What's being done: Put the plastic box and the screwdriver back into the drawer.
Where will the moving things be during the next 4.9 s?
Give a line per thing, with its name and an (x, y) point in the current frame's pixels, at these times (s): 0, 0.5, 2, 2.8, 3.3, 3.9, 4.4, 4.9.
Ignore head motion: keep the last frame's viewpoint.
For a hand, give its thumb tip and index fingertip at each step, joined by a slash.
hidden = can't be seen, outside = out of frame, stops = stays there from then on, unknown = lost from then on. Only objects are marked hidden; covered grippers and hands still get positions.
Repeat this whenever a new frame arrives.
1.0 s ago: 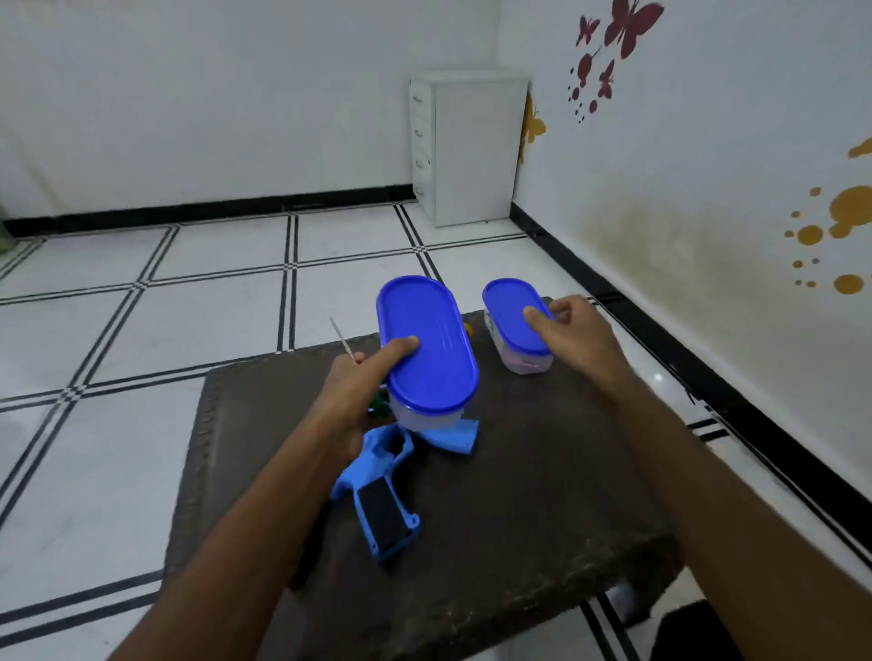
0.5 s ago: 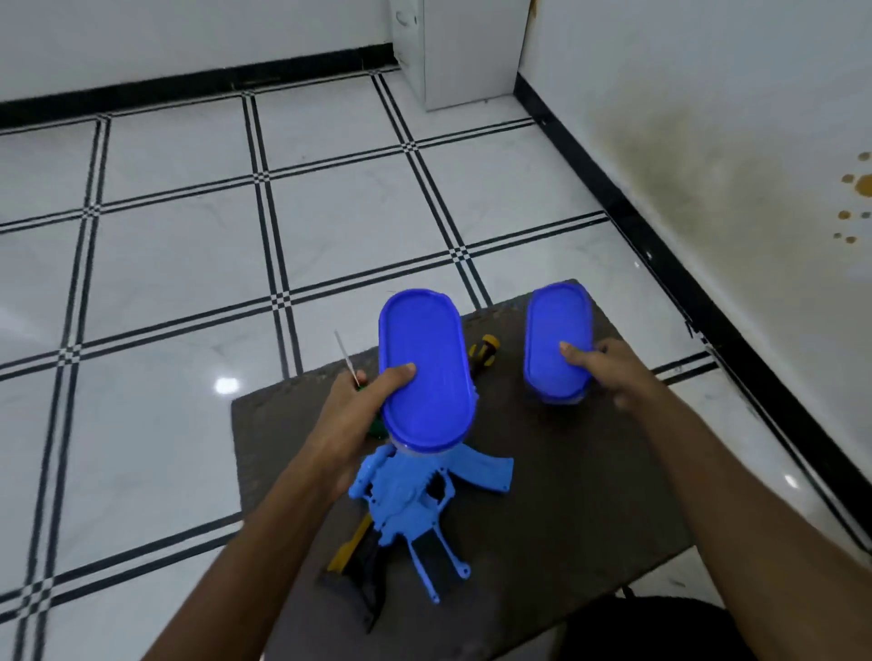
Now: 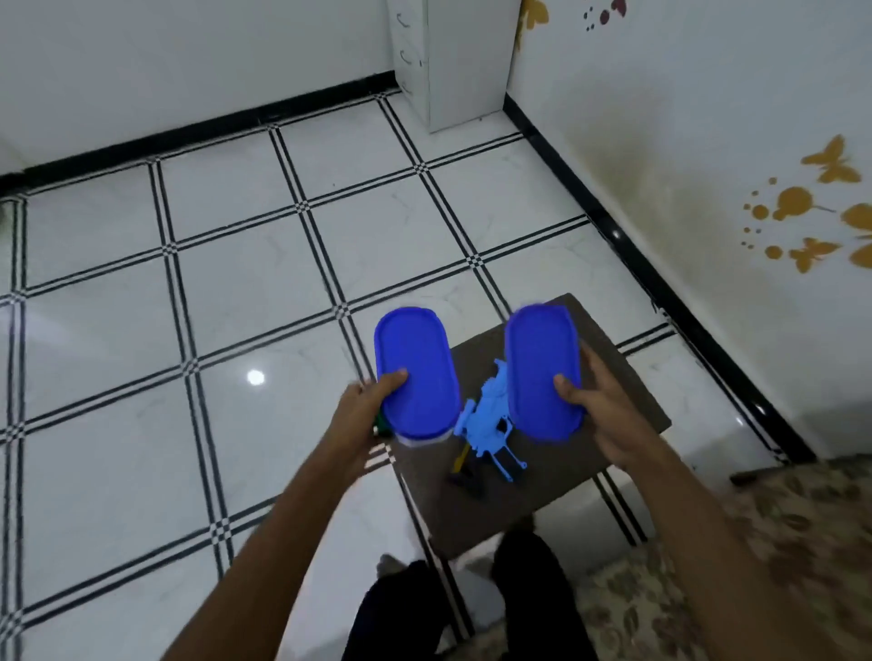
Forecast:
oval plastic box with blue lid: (416, 373) (263, 330) outside outside outside outside outside outside
oval plastic box with blue lid: (544, 372) (438, 292) outside outside outside (382, 30) (350, 29) (315, 35)
green-handled screwdriver: (368, 398) (217, 351) outside outside outside outside outside outside
white drawer with metal handle: (405, 23) (405, 23) (405, 23) (405, 23) (405, 23) (407, 28) (383, 29) (363, 30)
left hand: (410, 378)/(406, 394) (267, 331)/(283, 343) outside outside outside outside/(352, 16) outside/(331, 0) outside
right hand: (552, 377)/(568, 341) (450, 297)/(462, 257) outside outside outside (384, 34)/(404, 24) (353, 34)/(368, 33) (318, 42)/(335, 44)

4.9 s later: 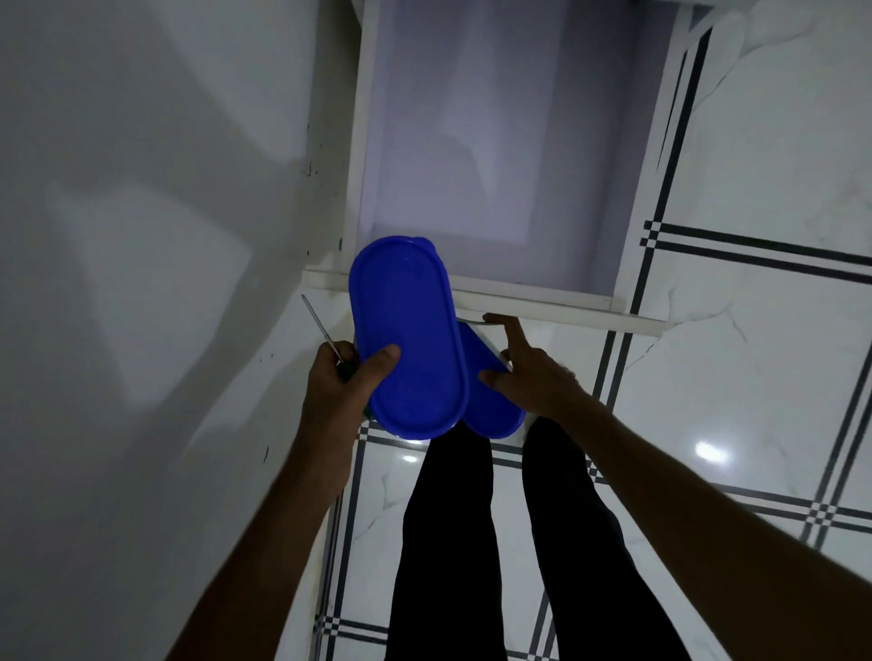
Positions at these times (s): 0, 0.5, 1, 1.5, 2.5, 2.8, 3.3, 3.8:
oval plastic box with blue lid: (409, 338) (401, 257) (477, 169) (471, 174) (481, 168) (481, 168) (481, 168) hidden
oval plastic box with blue lid: (486, 382) (530, 406) (573, 192) (563, 184) (574, 176) (574, 176) (574, 176) hidden
green-handled screwdriver: (339, 360) (322, 292) (404, 186) (420, 192) (426, 172) (421, 171) (436, 54) hidden
white drawer with metal handle: (490, 204) (507, 189) (507, 189) (507, 189) (507, 189) (507, 189) (509, 125) (517, 42)
left hand: (394, 355)/(376, 350) (388, 267)/(358, 284) (467, 166)/(434, 188) (468, 191)/(435, 194) (410, 196)/(396, 155) (423, 178)/(409, 184) (418, 174)/(423, 164) (436, 56)/(438, 19)
right hand: (487, 371)/(488, 315) (552, 405)/(544, 353) (595, 213)/(610, 171) (586, 218)/(605, 160) (479, 337)/(474, 326) (481, 325)/(472, 315) (525, 208)/(534, 185) (587, 88)/(605, 77)

